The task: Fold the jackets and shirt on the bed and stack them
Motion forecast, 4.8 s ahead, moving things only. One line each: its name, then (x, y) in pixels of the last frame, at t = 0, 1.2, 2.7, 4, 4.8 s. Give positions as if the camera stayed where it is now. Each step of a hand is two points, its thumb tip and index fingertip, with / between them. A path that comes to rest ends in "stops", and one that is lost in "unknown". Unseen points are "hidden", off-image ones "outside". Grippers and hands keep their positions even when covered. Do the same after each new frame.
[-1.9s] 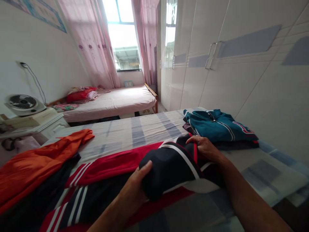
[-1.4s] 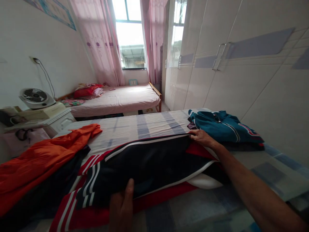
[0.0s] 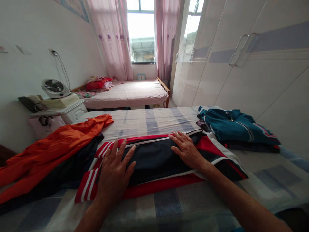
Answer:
red and navy track jacket: (157, 161) (158, 161) (161, 160) (194, 155) (201, 151)
left hand: (131, 164)/(133, 149) (88, 172)/(90, 165) (125, 140)/(128, 142) (177, 147)/(177, 147) (202, 189)/(201, 153)
right hand: (171, 147)/(168, 137) (170, 151)/(168, 141) (167, 141)/(161, 133) (219, 146)/(219, 149) (198, 152)/(188, 149)

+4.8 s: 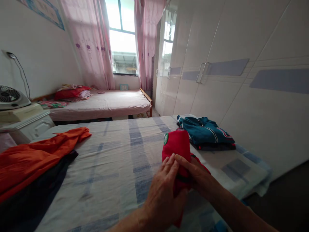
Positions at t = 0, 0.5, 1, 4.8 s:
red and navy track jacket: (180, 155) (189, 124) (206, 127) (211, 132)
left hand: (182, 191)/(180, 157) (144, 158)/(147, 156) (145, 160)/(148, 160) (145, 165)/(149, 165)
right hand: (177, 156)/(169, 155) (200, 111)/(196, 111) (217, 128)/(217, 127) (190, 126)/(191, 120)

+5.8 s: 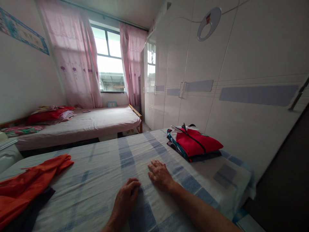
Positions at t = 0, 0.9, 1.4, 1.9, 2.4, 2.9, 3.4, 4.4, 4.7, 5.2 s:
orange hooded jacket with green logo: (29, 186) (29, 186) (29, 186) (29, 186) outside (140, 176) (137, 190) (122, 194) (134, 207) (135, 207)
left hand: (137, 187)/(142, 187) (136, 188)/(142, 187) (135, 189)/(141, 184) outside outside (158, 211)/(158, 207) outside outside outside outside/(59, 231)

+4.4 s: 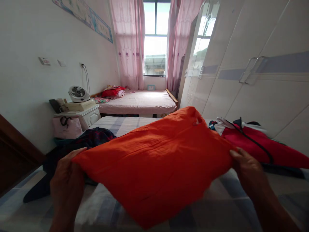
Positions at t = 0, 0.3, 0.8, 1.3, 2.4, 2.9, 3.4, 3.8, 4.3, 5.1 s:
orange hooded jacket with green logo: (157, 161) (166, 175) (166, 175) (180, 175) (168, 183) (164, 148) (166, 132) (165, 143) (164, 163) (158, 157)
left hand: (83, 157)/(86, 150) (105, 174)/(108, 173) (124, 165)/(123, 163) (151, 177)/(155, 168) (126, 157)/(127, 155) unknown

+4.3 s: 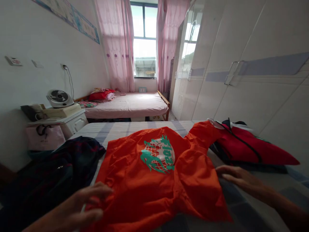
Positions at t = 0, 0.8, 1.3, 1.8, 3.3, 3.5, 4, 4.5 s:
orange hooded jacket with green logo: (157, 174) (151, 166) (151, 164) (151, 164) (152, 154) (147, 150) (149, 151) (153, 164)
left hand: (100, 208)/(109, 190) (117, 132)/(118, 134) (140, 151)/(144, 142) (132, 165)/(135, 154) unknown
right hand: (223, 176)/(218, 174) (173, 131)/(171, 131) (164, 140)/(163, 131) (173, 152)/(170, 145) (192, 112)/(192, 112) (184, 116)/(185, 115) (184, 139)/(185, 144) (200, 170)/(199, 171)

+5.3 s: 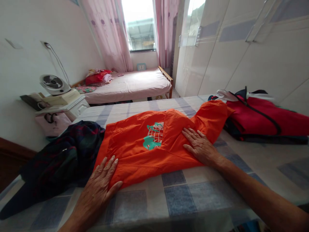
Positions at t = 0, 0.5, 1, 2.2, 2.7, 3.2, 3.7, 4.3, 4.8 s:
left hand: (119, 182)/(117, 161) (165, 116)/(163, 121) (171, 105)/(170, 105) (146, 139)/(148, 135) (142, 150)/(148, 152) (126, 175)/(128, 180) (138, 162)/(144, 152) (124, 120)/(124, 117) (125, 123)/(127, 121)
right hand: (184, 144)/(181, 132) (184, 145)/(181, 132) (186, 143)/(181, 133) (190, 142)/(185, 139) (193, 139)/(192, 131) (196, 152)/(189, 153) (172, 162)/(166, 148) (182, 109)/(178, 110) (170, 122)/(166, 123)

